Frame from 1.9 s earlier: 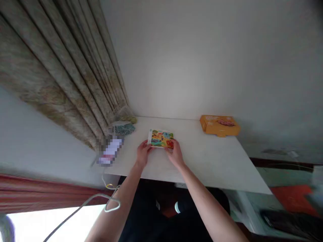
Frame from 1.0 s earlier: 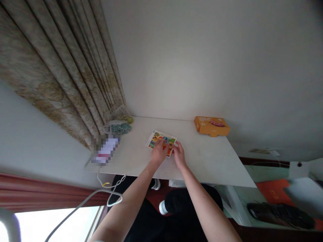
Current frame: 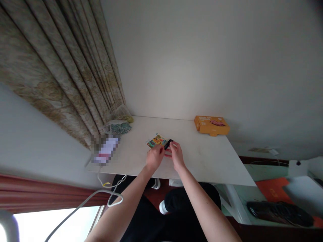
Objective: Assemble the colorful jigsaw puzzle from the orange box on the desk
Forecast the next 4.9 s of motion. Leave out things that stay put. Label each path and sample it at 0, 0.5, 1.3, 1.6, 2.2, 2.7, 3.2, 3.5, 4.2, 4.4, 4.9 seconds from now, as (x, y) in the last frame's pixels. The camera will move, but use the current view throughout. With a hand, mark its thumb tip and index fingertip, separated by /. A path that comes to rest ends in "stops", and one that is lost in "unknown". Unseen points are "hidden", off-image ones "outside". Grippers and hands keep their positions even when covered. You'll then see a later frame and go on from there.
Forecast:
colorful folded picture leaflet: (159, 142) (163, 143) (167, 146) (164, 146) (163, 147) (163, 147) (162, 148) (162, 151) (160, 154) (160, 154) (162, 151)
left hand: (162, 149)/(164, 151) (157, 150)/(160, 149) (160, 148)/(160, 142) (168, 146)/(166, 148) (166, 143)/(165, 145) (157, 144)/(156, 140) (163, 149)/(163, 146) (166, 147)/(164, 148) (164, 142)/(162, 147) (164, 142)/(163, 146) (163, 146)/(162, 149)
right hand: (171, 142)/(171, 143) (173, 141)/(167, 143) (169, 146)/(169, 143) (169, 144)/(164, 147) (164, 148)/(160, 144) (167, 145)/(169, 141) (168, 145)/(165, 144) (166, 148)/(161, 148) (162, 152)/(161, 148) (162, 152)/(162, 146) (165, 147)/(164, 146)

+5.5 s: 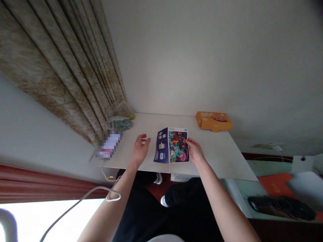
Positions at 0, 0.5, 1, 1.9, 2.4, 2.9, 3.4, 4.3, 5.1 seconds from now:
colorful folded picture leaflet: (173, 145) (161, 141) (147, 137) (139, 134) stops
orange puzzle box: (214, 121) (214, 121) (214, 121) (214, 121) (214, 121) (212, 120) (209, 126) (201, 139) (196, 146)
left hand: (150, 138)/(147, 136) (160, 140)/(160, 140) (148, 143)/(143, 135) (150, 141)/(148, 136) (155, 145)/(157, 143) (154, 144)/(156, 143) (153, 144)/(156, 143) (165, 148)/(170, 143) unknown
right hand: (185, 140)/(185, 139) (176, 142)/(178, 138) (174, 148)/(172, 149) (172, 149)/(171, 151) (203, 131)/(208, 131) (214, 126)/(223, 130) unknown

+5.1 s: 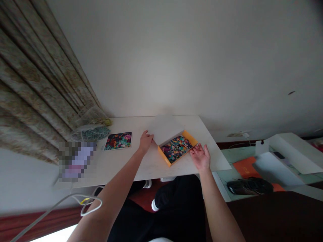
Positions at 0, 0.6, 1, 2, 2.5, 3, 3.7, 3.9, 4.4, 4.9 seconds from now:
orange puzzle box: (177, 147) (177, 147) (176, 146) (170, 135) (168, 131) (167, 126) (169, 128) (169, 129) (173, 134) (171, 133)
pile of orange-backed puzzle pieces: (177, 148) (175, 149) (175, 149) (169, 140) (167, 136) (165, 132) (166, 141) (168, 147) stops
right hand: (204, 143)/(201, 145) (194, 136)/(196, 135) (186, 132)/(185, 133) unknown

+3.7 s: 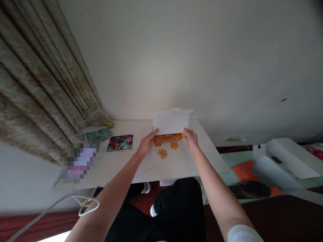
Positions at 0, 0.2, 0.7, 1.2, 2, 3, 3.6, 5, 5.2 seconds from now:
orange puzzle box: (170, 130) (170, 132) (174, 136) (172, 135) (169, 134) (173, 143) (173, 138) hidden (187, 123)
left hand: (153, 137)/(158, 130) (153, 140)/(157, 132) (157, 139)/(155, 133) (155, 139)/(152, 132) (150, 128)/(151, 133) (153, 133)/(156, 132) (156, 137)/(159, 136) (158, 152)/(158, 145) (158, 151)/(158, 145)
right hand: (184, 128)/(185, 132) (185, 132)/(187, 135) (185, 138)/(185, 137) (184, 138)/(184, 134) (186, 131)/(185, 124) (189, 134)/(184, 137) (184, 140)/(180, 143) unknown

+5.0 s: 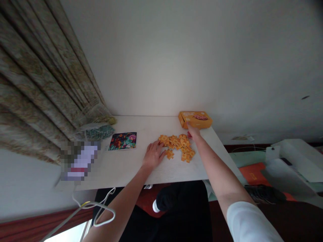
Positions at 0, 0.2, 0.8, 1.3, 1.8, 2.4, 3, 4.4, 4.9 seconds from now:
pink and purple puzzle section: (164, 140) (164, 140) (164, 140) (164, 143) (163, 145) (163, 145) hidden (164, 145) (162, 147)
left hand: (164, 151)/(163, 144) (164, 151)/(163, 144) (163, 140)/(159, 133) (165, 147)/(163, 143) (165, 143)/(160, 137) (151, 146)/(153, 143) (168, 136)/(171, 135) (167, 146)/(162, 144) (166, 150)/(164, 147)

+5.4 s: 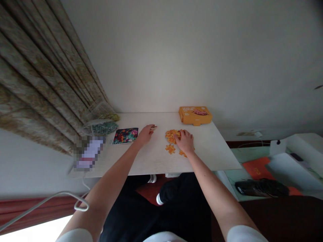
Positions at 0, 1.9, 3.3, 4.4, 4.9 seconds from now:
pile of orange-backed puzzle pieces: (175, 138) (175, 138) (175, 138) (180, 144) (178, 145)
pink and purple puzzle section: (152, 128) (146, 138) stops
small multicolored puzzle section: hidden (170, 134) (162, 135) stops
left hand: (152, 133)/(156, 127) (171, 139)/(171, 132) (163, 143)/(166, 138) (173, 155)/(170, 144) (172, 157)/(171, 145)
right hand: (176, 134)/(179, 132) (174, 139)/(175, 132) (179, 139)/(176, 130) (181, 143)/(179, 139) (179, 141)/(181, 143)

